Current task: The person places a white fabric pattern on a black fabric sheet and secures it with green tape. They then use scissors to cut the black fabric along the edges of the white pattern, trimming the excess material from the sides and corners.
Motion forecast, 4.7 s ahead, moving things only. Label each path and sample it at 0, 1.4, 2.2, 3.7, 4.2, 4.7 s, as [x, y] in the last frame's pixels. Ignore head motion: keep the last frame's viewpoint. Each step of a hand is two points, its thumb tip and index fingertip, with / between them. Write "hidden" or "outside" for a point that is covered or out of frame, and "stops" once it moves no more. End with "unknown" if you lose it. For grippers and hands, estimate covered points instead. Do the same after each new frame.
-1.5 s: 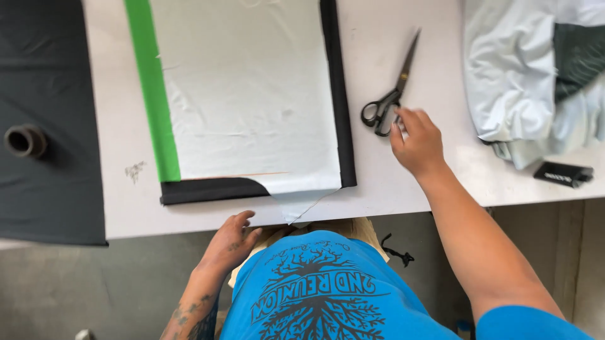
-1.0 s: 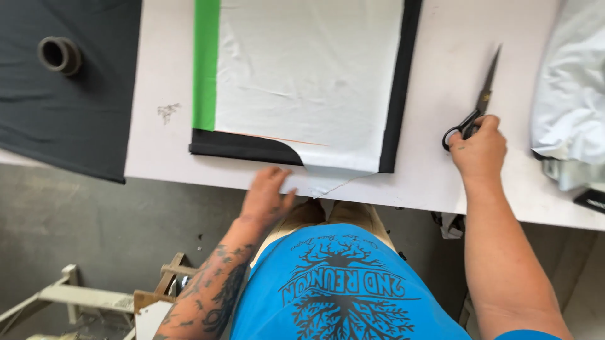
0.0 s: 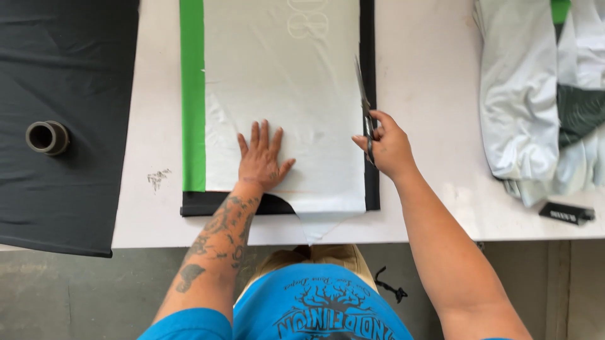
black tailor's scissors: [366, 113] [369, 184] [367, 258] [367, 245] [368, 228] [367, 214]
left hand: [295, 158]/[280, 130] [293, 164]/[279, 135] [312, 164]/[304, 135] [330, 164]/[330, 136] stops
right hand: [357, 139]/[372, 117] [362, 210]/[371, 187] [356, 284]/[364, 274] [354, 258]/[365, 253] [353, 246]/[365, 245] [353, 228]/[365, 228]

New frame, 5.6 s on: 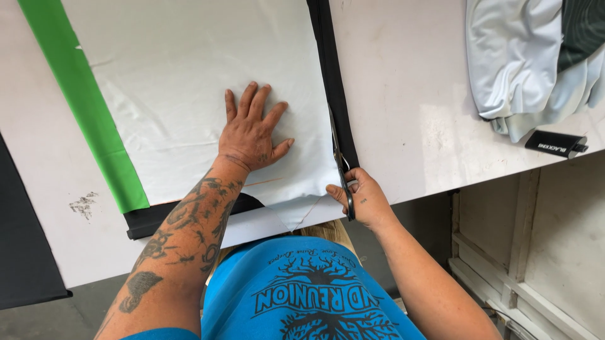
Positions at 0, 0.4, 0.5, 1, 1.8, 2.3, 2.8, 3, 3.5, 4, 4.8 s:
black tailor's scissors: [340, 165] [335, 143] [336, 143] [331, 119] [329, 95] [324, 72] [316, 39] [316, 35] [310, 9] outside outside
right hand: [326, 185]/[342, 182] [320, 162]/[338, 161] [320, 164]/[338, 162] [314, 136]/[333, 138] [312, 113]/[332, 118] [306, 87]/[328, 95] [297, 55]/[320, 69] [296, 50]/[318, 66] [289, 19]/[312, 39] outside/[306, 12] outside

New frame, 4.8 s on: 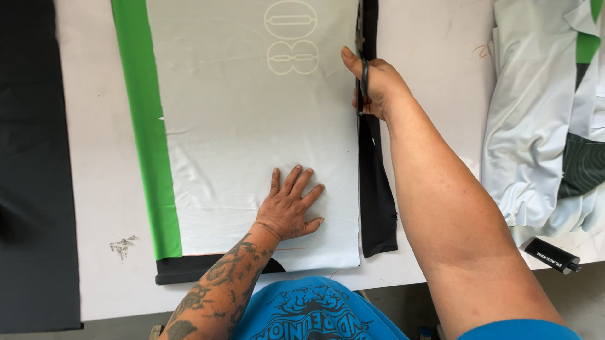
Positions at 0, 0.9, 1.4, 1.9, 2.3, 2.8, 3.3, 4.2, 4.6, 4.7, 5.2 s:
black tailor's scissors: [361, 55] [361, 23] [359, 4] outside outside outside [409, 2] outside [466, 325] [463, 318] [451, 319]
white green-edged pattern on black fabric: [248, 121] [248, 121] [248, 121] [248, 121] [248, 121] [248, 121] [248, 121] [248, 121] [272, 104] [276, 103] [261, 137]
left hand: [321, 219]/[320, 187] [321, 219]/[320, 187] [321, 220]/[321, 188] [321, 221]/[321, 188] [320, 222]/[321, 189] [320, 222]/[320, 190] [318, 218]/[318, 186] [343, 203]/[338, 179] [333, 212]/[315, 184] [334, 204]/[310, 174] [306, 243]/[287, 208]
right hand: [343, 48]/[353, 70] [338, 21]/[356, 39] outside/[354, 15] outside outside outside [385, 26]/[412, 33] outside outside outside/[461, 336] outside

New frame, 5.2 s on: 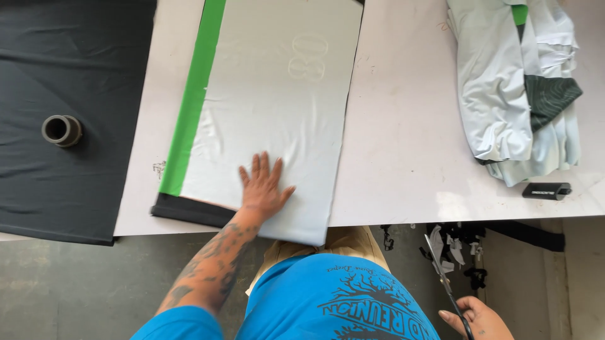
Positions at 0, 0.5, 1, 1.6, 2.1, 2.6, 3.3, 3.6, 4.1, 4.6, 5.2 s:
black tailor's scissors: [446, 283] [450, 221] [434, 113] [396, 85] [397, 84] [386, 70] [371, 54] [362, 42] [364, 42] [377, 9] [368, 10]
white green-edged pattern on black fabric: [263, 109] [259, 126] [250, 123] stops
angular black fabric piece: hidden [308, 17] [315, 42] stops
left hand: [294, 187]/[279, 158] [291, 171]/[278, 152] [338, 81]/[321, 65] [339, 82]/[319, 62] stops
right hand: [442, 310]/[453, 316] [444, 245]/[455, 242] [438, 131]/[441, 130] [403, 100]/[406, 98] [403, 97]/[407, 96] [388, 81]/[394, 81] [372, 64]/[380, 68] [361, 51]/[371, 57] [365, 54]/[373, 57] [399, 7]/[391, 9] [393, 4]/[377, 4]

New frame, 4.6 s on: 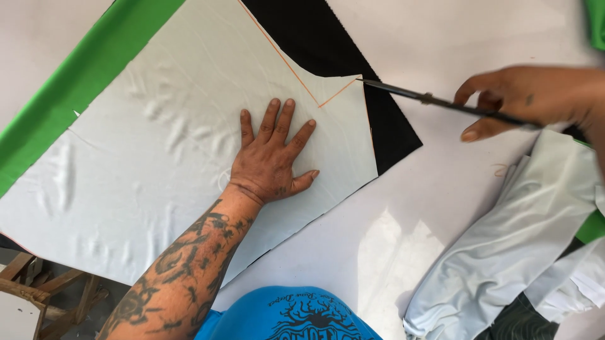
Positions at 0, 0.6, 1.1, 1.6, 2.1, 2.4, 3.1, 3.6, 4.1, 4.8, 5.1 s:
black tailor's scissors: [437, 101] [434, 65] [440, 70] [417, 73] [387, 90] [381, 97] [349, 104] [327, 95] [305, 76] [273, 50] [265, 43]
right hand: [462, 139]/[456, 111] [469, 93]/[453, 61] [472, 103]/[468, 70] [437, 108]/[435, 77] [402, 132]/[412, 91] [393, 138]/[407, 107] [353, 149]/[377, 126] [321, 137]/[349, 114] [297, 115]/[328, 95] [260, 86]/[298, 74] [253, 77]/[288, 64]

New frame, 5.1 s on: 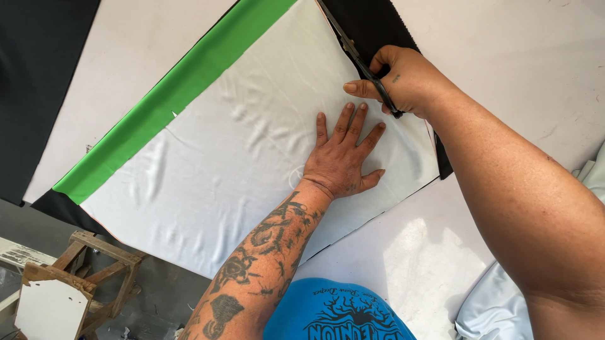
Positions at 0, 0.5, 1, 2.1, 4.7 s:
black tailor's scissors: [356, 57] [345, 41] [350, 25] outside hidden
angular black fabric piece: [380, 26] [380, 26] [380, 26] outside hidden
left hand: [381, 173]/[381, 125] [380, 173]/[381, 125] [379, 173]/[380, 126] [377, 161]/[375, 114] [262, 280]/[269, 255]
right hand: [344, 86]/[372, 74] [327, 68]/[361, 59] [329, 47]/[364, 38] outside unknown

